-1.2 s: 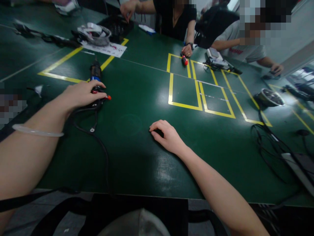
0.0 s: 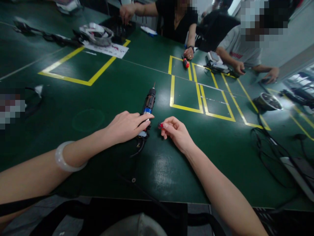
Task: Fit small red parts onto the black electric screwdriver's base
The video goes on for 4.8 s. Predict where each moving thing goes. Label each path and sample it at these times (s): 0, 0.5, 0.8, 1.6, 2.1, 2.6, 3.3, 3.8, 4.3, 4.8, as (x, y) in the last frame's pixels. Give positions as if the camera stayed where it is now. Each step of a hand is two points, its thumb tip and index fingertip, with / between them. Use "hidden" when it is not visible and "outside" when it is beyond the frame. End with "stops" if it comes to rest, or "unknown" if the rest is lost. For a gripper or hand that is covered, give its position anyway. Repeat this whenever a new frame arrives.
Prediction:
black electric screwdriver: (148, 111) (147, 112) (147, 112) (147, 111) (147, 111) (146, 111) (98, 81) (93, 80) (88, 78) hidden
small red switch part: (161, 126) (163, 126) (153, 130) (148, 131) (149, 132) (148, 132) (103, 95) (99, 94) (96, 93) hidden
left hand: (149, 122)/(153, 116) (149, 122)/(152, 115) (149, 122)/(153, 115) (149, 122)/(152, 115) (150, 122)/(152, 115) (147, 126)/(150, 115) (101, 89)/(104, 83) unknown
right hand: (162, 125)/(164, 126) (164, 125)/(167, 124) (153, 132)/(156, 130) (152, 134)/(149, 134) (152, 134)/(150, 135) (152, 135)/(152, 136) (156, 133)/(156, 137) stops

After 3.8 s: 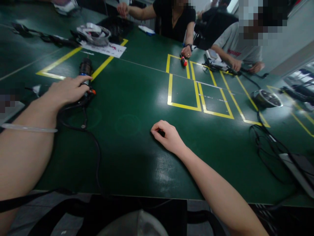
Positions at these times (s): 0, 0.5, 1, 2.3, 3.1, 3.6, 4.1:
black electric screwdriver: (91, 79) (85, 78) hidden (146, 112) stops
small red switch part: (97, 93) (94, 92) hidden (156, 129) (148, 131) stops

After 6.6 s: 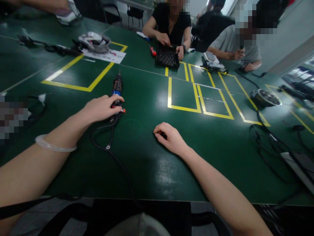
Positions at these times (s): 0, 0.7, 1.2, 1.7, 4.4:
black electric screwdriver: (117, 94) (145, 115) (145, 114) (143, 114) (86, 83)
small red switch part: (123, 111) (151, 134) (158, 128) (150, 131) (101, 99)
left hand: (122, 108)/(121, 100) (147, 125)/(150, 120) (146, 125)/(150, 119) (145, 126)/(148, 118) (96, 92)/(90, 86)
right hand: (156, 135)/(154, 136) (152, 136)/(151, 136) (160, 127)/(161, 128) (152, 134)/(152, 134) (154, 137)/(152, 138)

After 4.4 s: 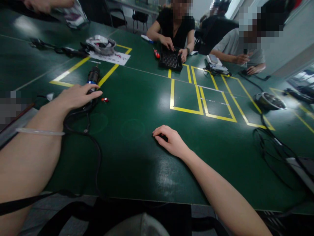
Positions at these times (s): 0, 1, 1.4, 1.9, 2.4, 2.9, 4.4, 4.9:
black electric screwdriver: (92, 84) (144, 111) (148, 113) (150, 116) (149, 116) (149, 116) (103, 88) (91, 85)
small red switch part: (105, 100) (152, 132) (157, 136) (159, 131) (154, 134) (152, 134) (104, 100) (98, 99)
left hand: (101, 92)/(96, 86) (152, 125)/(149, 116) (149, 125)/(152, 121) (151, 130)/(153, 124) (150, 129)/(153, 124) (151, 129)/(153, 124) (101, 95)/(106, 90) (96, 93)/(98, 89)
right hand: (156, 137)/(154, 139) (152, 138)/(153, 132) (157, 139)/(152, 135) (159, 134)/(160, 132) (158, 138)/(156, 136) (156, 137)/(154, 138) stops

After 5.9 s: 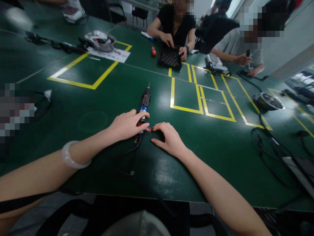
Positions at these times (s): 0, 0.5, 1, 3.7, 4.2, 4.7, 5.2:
black electric screwdriver: (143, 110) (150, 116) (148, 115) (91, 81) (108, 91) (127, 102) (146, 113)
small red switch part: (149, 129) (158, 134) (153, 134) (99, 96) (115, 106) (132, 117) (151, 129)
left hand: (148, 124)/(147, 117) (151, 127)/(154, 122) (148, 127)/(154, 118) (95, 89)/(98, 83) unknown
right hand: (152, 140)/(152, 133) (158, 136)/(158, 135) (155, 136)/(156, 137) (155, 138)/(154, 140) (155, 138)/(154, 140) (155, 138)/(154, 140) (156, 136)/(155, 132)

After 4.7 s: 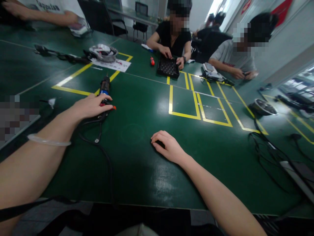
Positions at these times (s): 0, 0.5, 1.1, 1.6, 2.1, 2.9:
black electric screwdriver: (127, 109) (145, 120) (150, 122) stops
small red switch part: (132, 123) (150, 135) (160, 133) (157, 138) (153, 141) (153, 142)
right hand: (154, 144)/(153, 146) (155, 142)/(154, 138) (161, 134)/(162, 134) (158, 140)/(161, 138) (155, 145)/(156, 146) (158, 147)/(157, 146)

